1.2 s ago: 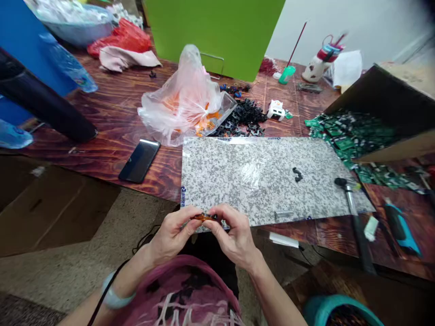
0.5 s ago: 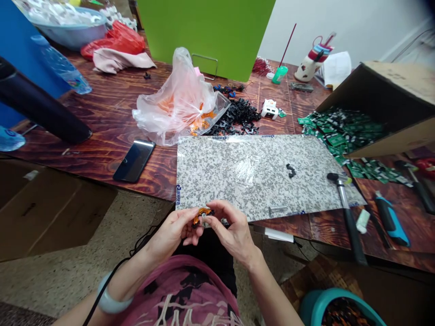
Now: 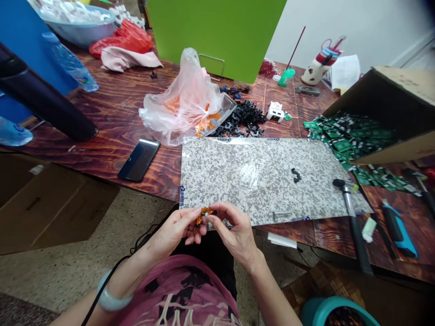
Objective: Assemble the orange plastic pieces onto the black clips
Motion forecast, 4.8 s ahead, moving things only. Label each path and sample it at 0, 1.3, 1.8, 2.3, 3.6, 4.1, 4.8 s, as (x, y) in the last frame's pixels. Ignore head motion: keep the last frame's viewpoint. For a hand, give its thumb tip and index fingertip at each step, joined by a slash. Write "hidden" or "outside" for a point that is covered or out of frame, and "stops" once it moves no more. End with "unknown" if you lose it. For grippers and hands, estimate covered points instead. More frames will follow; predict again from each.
orange and black clip assembly: (205, 215) (209, 218) (208, 215) (210, 208) hidden hidden (202, 193)
white utility knife: (368, 229) (368, 229) (368, 229) (368, 229) (368, 229) (370, 218) (291, 196)
left hand: (204, 209)/(206, 226) (210, 213)/(213, 207) (213, 206)/(216, 208) (214, 198)/(219, 209) unknown
right hand: (211, 218)/(209, 210) (214, 216)/(212, 214) (210, 214)/(206, 208) (213, 207)/(209, 202) (342, 186)/(338, 185) (365, 220)/(370, 221) (288, 201)/(281, 197)

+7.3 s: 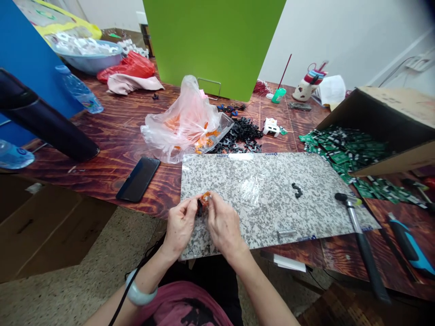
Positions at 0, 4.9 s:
black clip: (297, 190) (277, 197)
left hand: (200, 201)/(206, 195) (218, 226)/(222, 212)
right hand: (210, 200)/(204, 199) (289, 202)/(283, 208)

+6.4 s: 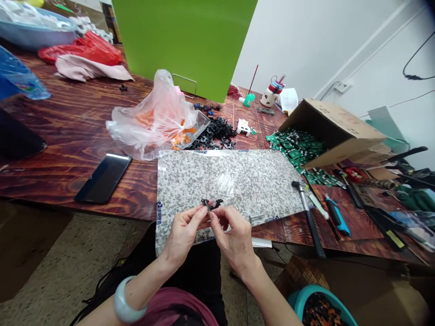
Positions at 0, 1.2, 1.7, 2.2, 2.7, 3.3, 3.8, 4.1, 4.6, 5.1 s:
black clip: (211, 204) (206, 223) (206, 224) (205, 223) (205, 217) (201, 223) (199, 225) (194, 223) (197, 216) (194, 217)
left hand: (210, 208)/(216, 203) (205, 225)/(200, 244) (206, 224)/(208, 228) (204, 222)/(207, 227) (204, 217)/(209, 222) (200, 219)/(204, 233) (202, 231)/(203, 248) (199, 228)/(201, 241) (194, 216)/(199, 230) (191, 213)/(197, 227)
right hand: (214, 216)/(211, 220) (212, 228)/(214, 227) (210, 240)/(218, 230) (209, 234)/(213, 223) (205, 229)/(209, 225) (208, 217)/(204, 220) (204, 222)/(203, 232) (199, 217)/(200, 230) (206, 214)/(201, 224) (204, 215)/(200, 226)

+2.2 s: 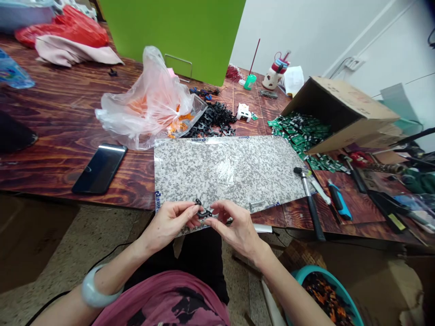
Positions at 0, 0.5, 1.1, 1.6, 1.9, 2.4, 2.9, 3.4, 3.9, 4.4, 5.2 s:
black clip: (203, 211) (203, 205) (198, 211) (197, 213) (191, 211) (194, 204) (192, 205) (187, 209) (180, 196) (175, 194) (180, 206)
orange plastic piece: hidden hidden hidden hidden hidden hidden hidden hidden hidden (176, 121) (179, 203)
left hand: (201, 210)/(205, 215) (201, 205)/(207, 210) (197, 207)/(202, 220) (199, 219)/(201, 234) (196, 215)/(199, 228) (191, 204)/(197, 218) (187, 201)/(195, 214) (187, 211)/(185, 230) (175, 195)/(183, 208) (165, 191)/(180, 204) (182, 210)/(187, 220)
right hand: (207, 221)/(211, 211) (203, 216)/(207, 213) (205, 205)/(202, 208) (201, 210)/(201, 220) (195, 205)/(198, 217) (204, 202)/(199, 212) (201, 203)/(198, 214) (187, 212)/(195, 219) (182, 133)/(182, 136) (175, 129)/(175, 129) (189, 205)/(183, 202)

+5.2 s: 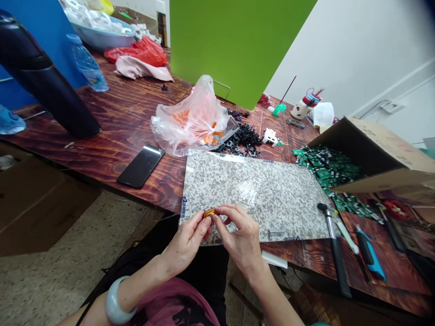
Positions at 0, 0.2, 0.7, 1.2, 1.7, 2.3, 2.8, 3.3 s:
black clip: (209, 216) (209, 216) (211, 220) (214, 225) (214, 232) (215, 236) (222, 243) (240, 255)
orange plastic piece: (209, 212) (208, 213) (211, 223) (215, 229) (214, 238) (213, 240) (221, 248) (239, 259)
left hand: (210, 219)/(212, 231) (210, 221)/(211, 232) (211, 228)/(209, 242) (214, 234)/(212, 248) (210, 241)/(211, 251) (211, 245)/(209, 260) (216, 251)/(212, 267) (232, 264)/(237, 261)
right hand: (218, 217)/(214, 212) (218, 218)/(212, 214) (218, 223)/(212, 216) (221, 229)/(215, 229) (221, 235)/(217, 236) (221, 242)/(217, 241) (226, 252)/(227, 251) (248, 266)/(245, 261)

